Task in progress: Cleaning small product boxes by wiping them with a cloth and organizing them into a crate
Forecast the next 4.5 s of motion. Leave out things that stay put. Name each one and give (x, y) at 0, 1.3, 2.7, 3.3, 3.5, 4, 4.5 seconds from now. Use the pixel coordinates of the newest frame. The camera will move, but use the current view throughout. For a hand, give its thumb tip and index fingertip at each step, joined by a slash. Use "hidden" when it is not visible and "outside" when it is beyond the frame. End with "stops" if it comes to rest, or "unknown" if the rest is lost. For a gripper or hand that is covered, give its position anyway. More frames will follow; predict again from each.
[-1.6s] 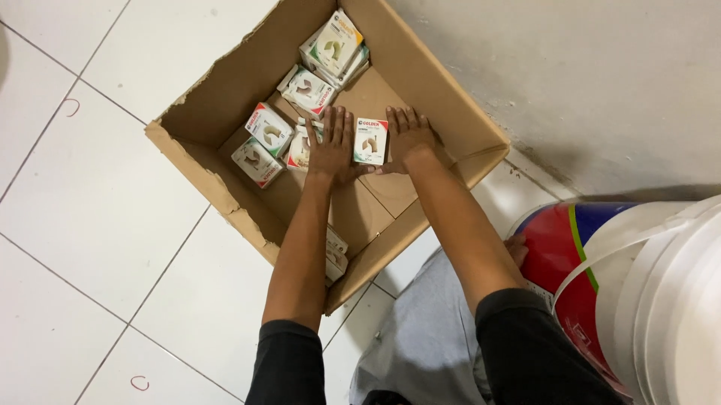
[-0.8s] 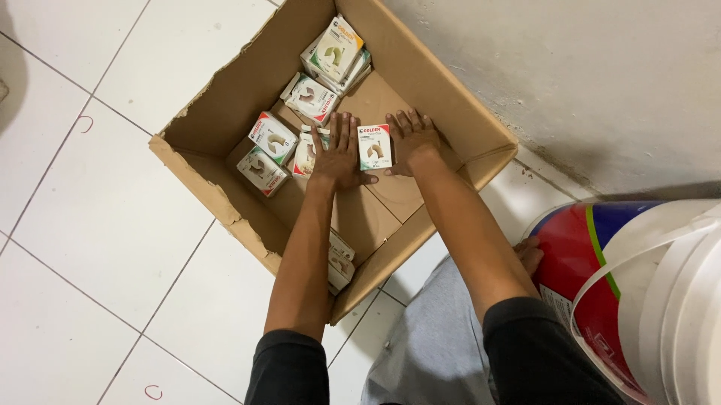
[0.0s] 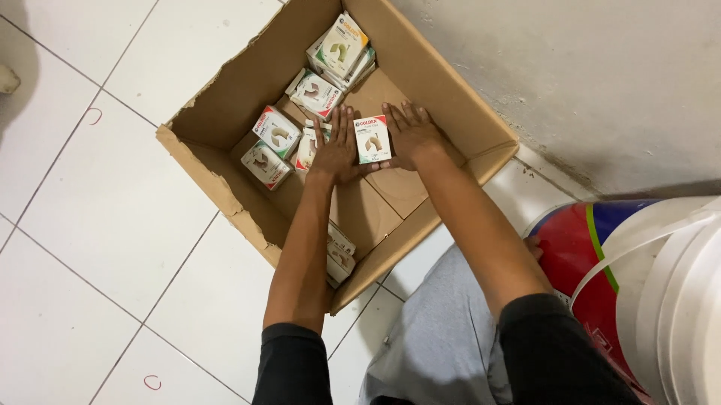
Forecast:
small white Golden product box with red and green corners: (373, 139) (414, 172) hidden (408, 195) stops
gray and black checkered cloth: hidden (516, 164) (412, 182) (425, 173) (429, 173) stops
left hand: (383, 168)/(351, 111) (418, 211)/(391, 134) (413, 225)/(395, 164) (414, 228)/(390, 159) stops
right hand: (384, 163)/(385, 107) (433, 206)/(437, 134) (420, 205)/(400, 189) (418, 198)/(406, 174) stops

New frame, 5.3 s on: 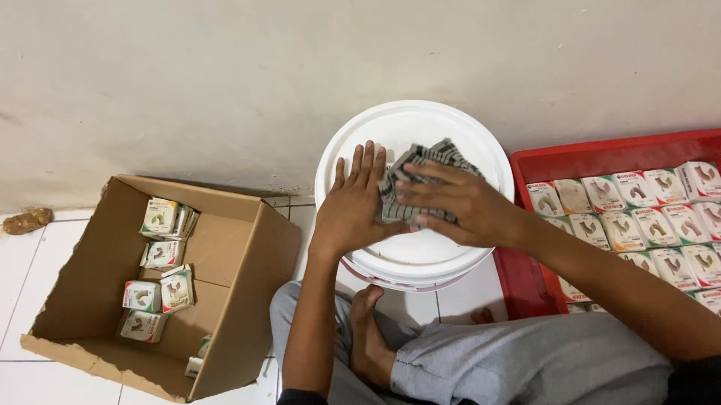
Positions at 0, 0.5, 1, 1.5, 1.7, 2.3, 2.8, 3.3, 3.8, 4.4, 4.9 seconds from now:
gray and black checkered cloth: (426, 181) (438, 164) (444, 160) (424, 182) (439, 159) (442, 158) (430, 173) (425, 191) (425, 191) (430, 182) (438, 163)
left hand: (408, 231)/(381, 150) (416, 232)/(384, 158) (413, 231)/(384, 159) (407, 232)/(387, 155) (416, 231)/(385, 157) (418, 231)/(384, 151) (412, 230)/(384, 156) (379, 226)/(383, 152) (392, 226)/(383, 152) (412, 230)/(383, 152) (417, 231)/(382, 151)
right hand: (419, 214)/(399, 198) (420, 195)/(405, 170) (424, 185)/(412, 159) (416, 217)/(396, 201) (423, 185)/(409, 163) (421, 187)/(409, 160) (414, 222)/(399, 183) (417, 252)/(400, 217) (416, 258)/(393, 212) (413, 244)/(395, 198) (416, 203)/(403, 168)

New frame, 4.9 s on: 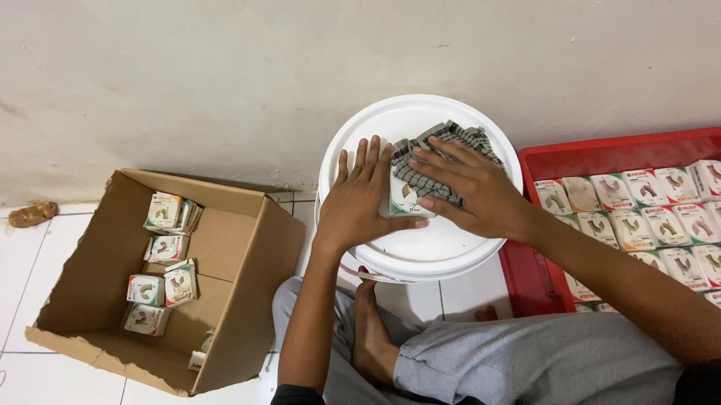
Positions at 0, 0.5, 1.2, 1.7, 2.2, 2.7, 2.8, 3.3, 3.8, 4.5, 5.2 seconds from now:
small white Golden product box with red and green corners: (411, 189) (411, 192) (413, 187) (411, 189) (410, 187) (409, 189) (409, 189) (416, 181) (412, 190) (404, 206) (404, 208)
gray and black checkered cloth: (445, 161) (443, 161) (459, 145) (468, 148) stops
left hand: (423, 230)/(388, 149) (421, 229)/(390, 152) (422, 229)/(391, 154) (418, 228)/(392, 156) (417, 232)/(391, 156) (393, 233)/(388, 150) (394, 231)/(390, 152) (391, 223)/(404, 143) (418, 210)/(407, 154) (398, 201)/(372, 192) (397, 253)/(379, 168)
right hand: (422, 201)/(409, 166) (432, 187)/(413, 165) (437, 169)/(436, 143) (422, 199)/(415, 154) (429, 229)/(424, 142) (432, 223)/(421, 151) (430, 223)/(419, 150) (441, 208)/(434, 143) (442, 190)/(429, 161) (425, 214)/(432, 209) (439, 194)/(429, 163)

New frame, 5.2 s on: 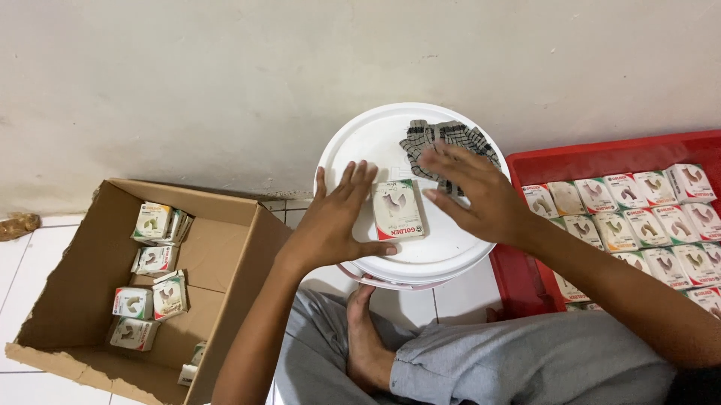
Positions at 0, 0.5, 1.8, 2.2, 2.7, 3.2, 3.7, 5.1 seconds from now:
gray and black checkered cloth: (451, 154) (420, 196) (425, 197) (435, 179) (441, 170) (427, 185) (422, 195) (426, 194)
left hand: (391, 254)/(372, 171) (397, 246)/(398, 166) (390, 237)/(387, 164) (411, 244)/(388, 164) (409, 245)/(389, 168) (403, 246)/(390, 162) stops
right hand: (432, 196)/(421, 165) (420, 229)/(406, 219) (419, 236)/(398, 226) (413, 221)/(398, 196) (417, 203)/(404, 176) (418, 230)/(395, 210) (428, 244)/(396, 222) (417, 247)/(396, 225)

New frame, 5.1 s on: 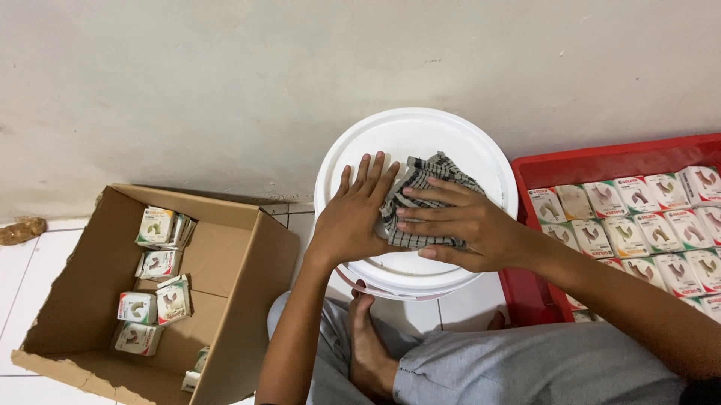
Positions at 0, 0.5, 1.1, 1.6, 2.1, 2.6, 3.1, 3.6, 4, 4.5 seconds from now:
gray and black checkered cloth: (431, 200) (435, 191) (438, 188) (444, 182) (434, 194) (431, 204) (434, 193) (442, 181) (427, 202) (430, 202)
left hand: (410, 252)/(395, 165) (416, 250)/(394, 168) (415, 252)/(393, 167) (418, 255)/(391, 174) (409, 253)/(393, 169) (391, 242)/(393, 167) (412, 247)/(391, 173) (418, 252)/(391, 176) (407, 250)/(396, 164) (408, 250)/(393, 163)
right hand: (422, 253)/(401, 231) (419, 241)/(399, 216) (418, 236)/(399, 205) (419, 221)/(407, 187) (418, 235)/(401, 208) (424, 266)/(401, 237) (415, 254)/(397, 211) (417, 230)/(407, 186) (420, 259)/(400, 228) (418, 261)/(397, 230)

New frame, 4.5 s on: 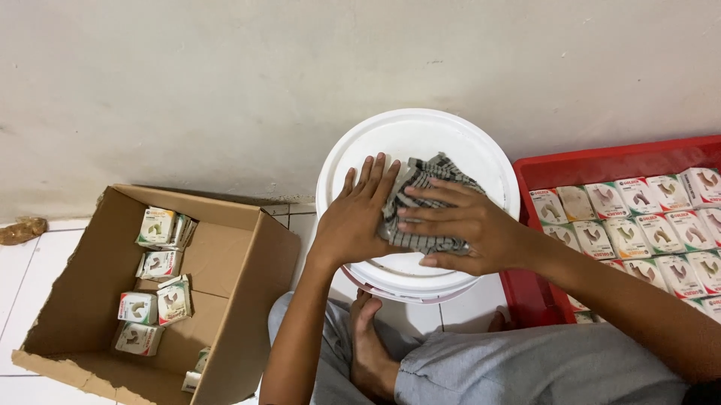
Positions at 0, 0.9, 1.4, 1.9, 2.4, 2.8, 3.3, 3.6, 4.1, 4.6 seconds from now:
gray and black checkered cloth: (433, 202) (437, 190) (432, 204) (460, 172) stops
left hand: (410, 251)/(395, 163) (418, 251)/(394, 169) (404, 248)/(392, 168) (416, 248)/(393, 170) (403, 260)/(382, 165) (396, 251)/(390, 170) (398, 253)/(399, 172) (400, 208)/(391, 175) (395, 242)/(375, 205) (400, 256)/(382, 178)
right hand: (420, 262)/(399, 230) (419, 231)/(403, 202) (424, 250)/(399, 233) (418, 234)/(401, 205) (425, 239)/(418, 165) (433, 246)/(418, 170) (428, 233)/(424, 180) (431, 218)/(424, 176) (422, 236)/(423, 196) (445, 227)/(427, 171)

